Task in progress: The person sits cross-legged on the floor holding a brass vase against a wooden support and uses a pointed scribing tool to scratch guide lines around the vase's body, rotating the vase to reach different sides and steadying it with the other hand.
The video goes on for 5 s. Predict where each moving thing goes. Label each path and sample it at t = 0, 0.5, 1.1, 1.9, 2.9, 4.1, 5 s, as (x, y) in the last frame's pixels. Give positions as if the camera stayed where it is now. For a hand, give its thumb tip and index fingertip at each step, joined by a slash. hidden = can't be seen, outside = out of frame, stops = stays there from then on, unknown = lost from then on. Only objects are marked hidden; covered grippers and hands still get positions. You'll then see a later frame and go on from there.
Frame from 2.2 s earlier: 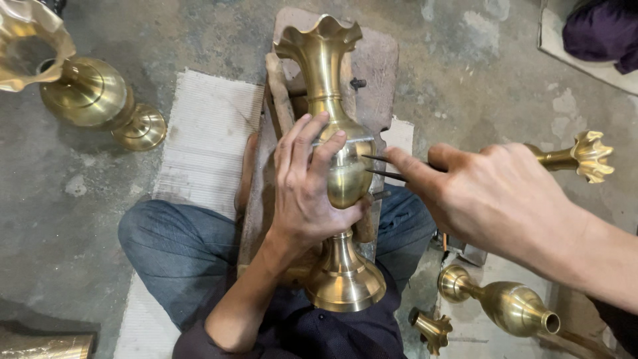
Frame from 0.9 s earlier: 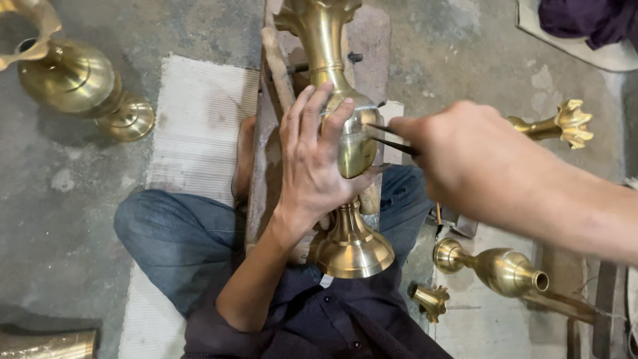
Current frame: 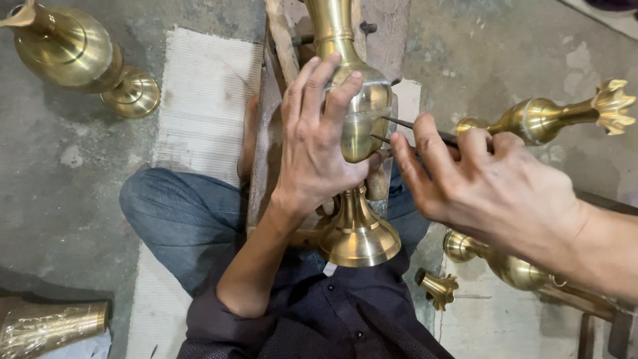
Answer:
brass vase with fluted rim: (354, 120) (358, 118) (348, 114) (346, 112) (350, 106) (348, 109) (345, 112)
black metal scribing divider: (417, 136) (413, 135) (430, 115) (442, 125) (423, 130) (414, 120) hidden
left hand: (373, 147)/(358, 70) (371, 150)/(354, 74) (363, 159)/(321, 79) (363, 135)/(303, 78) (381, 120)/(323, 68) (377, 124)/(316, 70) (360, 117)/(312, 79)
right hand: (452, 155)/(400, 136) (455, 155)/(408, 133) (459, 138)/(438, 95) (448, 151)/(450, 110) (434, 158)/(433, 118) (433, 145)/(429, 114) (449, 119)/(456, 138)

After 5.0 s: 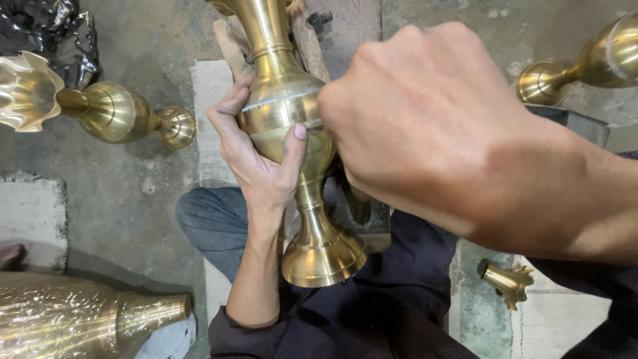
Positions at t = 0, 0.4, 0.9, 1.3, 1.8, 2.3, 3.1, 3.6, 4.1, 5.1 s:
brass vase with fluted rim: (289, 122) (274, 122) (267, 81) (268, 51) (261, 88) (260, 102) (279, 118) (292, 111) (305, 137) (288, 119)
left hand: (304, 123)/(248, 97) (300, 128)/(247, 101) (297, 121)/(248, 99) (284, 114)/(247, 97) (299, 123)/(246, 96) (304, 127)/(247, 97) (307, 124)/(250, 94) (309, 130)/(292, 65) (323, 131)/(330, 104) (326, 142)/(275, 59)
right hand: (371, 114)/(391, 132) (358, 121)/(386, 137) (369, 146)/(366, 133) (374, 145)/(363, 126) (372, 145)/(380, 133) (364, 140)/(371, 129) (345, 159)/(342, 144) (323, 117)/(318, 104) (108, 290)/(13, 62) (367, 135)/(332, 87)

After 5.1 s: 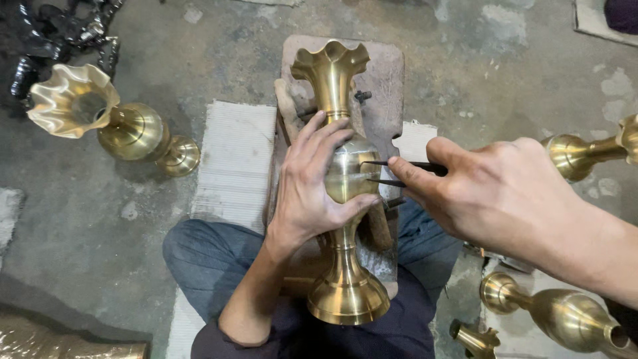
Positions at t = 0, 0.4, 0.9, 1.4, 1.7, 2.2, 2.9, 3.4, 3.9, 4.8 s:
black metal scribing divider: (414, 173) (417, 180) (392, 195) (409, 204) (406, 203) (402, 186) (394, 191) (459, 199) (436, 197) (424, 193)
left hand: (375, 199)/(347, 128) (376, 205)/(348, 136) (352, 190)/(347, 137) (348, 192)/(347, 139) (349, 197)/(348, 137) (345, 193)/(347, 145) (349, 197)/(338, 141) (373, 199)/(330, 144) (378, 185)/(330, 139) (373, 186)/(329, 138)
right hand: (419, 199)/(393, 158) (420, 207)/(400, 165) (404, 203)/(419, 216) (398, 224)/(381, 182) (423, 227)/(401, 198) (414, 196)/(400, 172) (433, 199)/(410, 179) (463, 205)/(459, 187) (432, 216)/(443, 186) (431, 212)/(432, 180)

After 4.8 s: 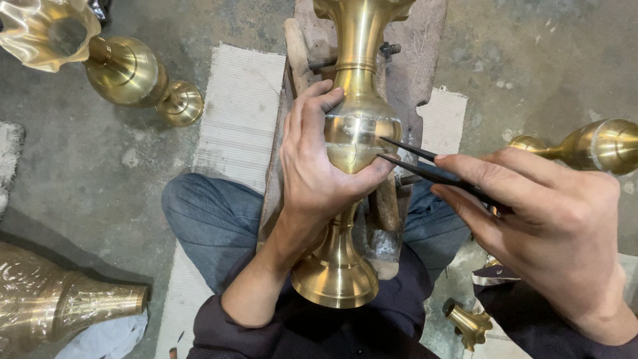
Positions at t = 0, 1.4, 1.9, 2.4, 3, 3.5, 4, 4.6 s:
black metal scribing divider: (439, 172) (419, 163) (400, 161) (434, 170) (428, 168) (426, 169) (426, 170) (382, 159)
right hand: (443, 194)/(451, 157) (479, 219)/(435, 165) (459, 211)/(419, 166) (441, 193)/(445, 163) (441, 193)/(443, 168) (440, 192)/(444, 172) (440, 193)/(446, 174) (431, 192)/(429, 177)

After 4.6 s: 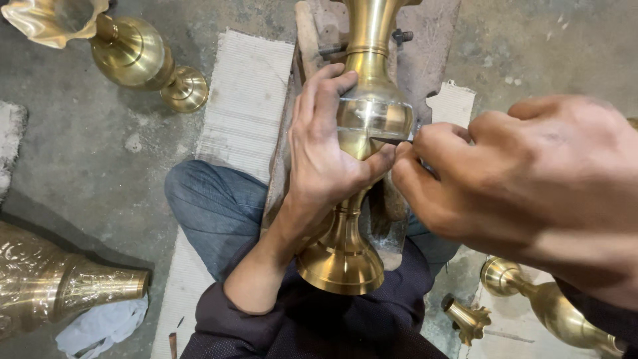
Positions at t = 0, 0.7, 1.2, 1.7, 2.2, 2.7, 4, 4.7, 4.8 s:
brass vase with fluted rim: (366, 129) (365, 127) (365, 128) (364, 123) (363, 126) (363, 127) (365, 143) (360, 149) (361, 149)
black metal scribing divider: (395, 142) (445, 141) (428, 144) (395, 135) (441, 131) (441, 144) (418, 175) (431, 176) (430, 176)
left hand: (390, 145)/(349, 75) (392, 143)/(350, 73) (390, 144)/(348, 72) (404, 148)/(347, 68) (408, 164)/(353, 71) (404, 167)/(352, 72) (346, 127)/(348, 84) (338, 142)/(349, 88) (337, 145)/(349, 88)
right hand: (444, 176)/(442, 161) (450, 161)/(456, 132) (468, 162)/(440, 125) (448, 143)/(411, 120) (481, 155)/(421, 120) (442, 166)/(444, 130) (461, 223)/(409, 154) (470, 200)/(427, 165) (468, 196)/(427, 165)

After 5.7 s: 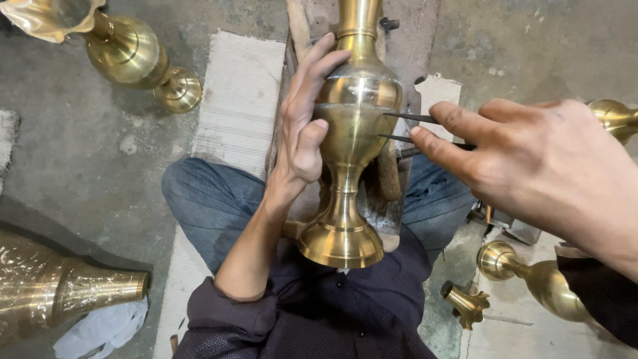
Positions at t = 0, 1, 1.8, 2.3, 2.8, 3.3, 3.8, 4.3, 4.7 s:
brass vase with fluted rim: (355, 116) (358, 113) (356, 107) (354, 103) (355, 103) (355, 103) (355, 104) (354, 102) (350, 106)
black metal scribing divider: (427, 131) (494, 114) (465, 129) (446, 121) (443, 119) (442, 123) (435, 122) (419, 113) (384, 110)
left hand: (322, 120)/(340, 57) (384, 147)/(328, 56) (380, 135)/(329, 50) (379, 119)/(332, 50) (379, 114)/(331, 50) (380, 116)/(332, 51) (380, 117)/(334, 50) (372, 117)/(328, 56) (361, 107)/(327, 60)
right hand: (476, 156)/(423, 129) (501, 137)/(492, 93) (466, 149)/(468, 105) (450, 144)/(448, 100) (448, 144)/(446, 98) (446, 146)/(444, 98) (441, 145)/(440, 98) (434, 140)/(439, 103) (446, 115)/(471, 144)

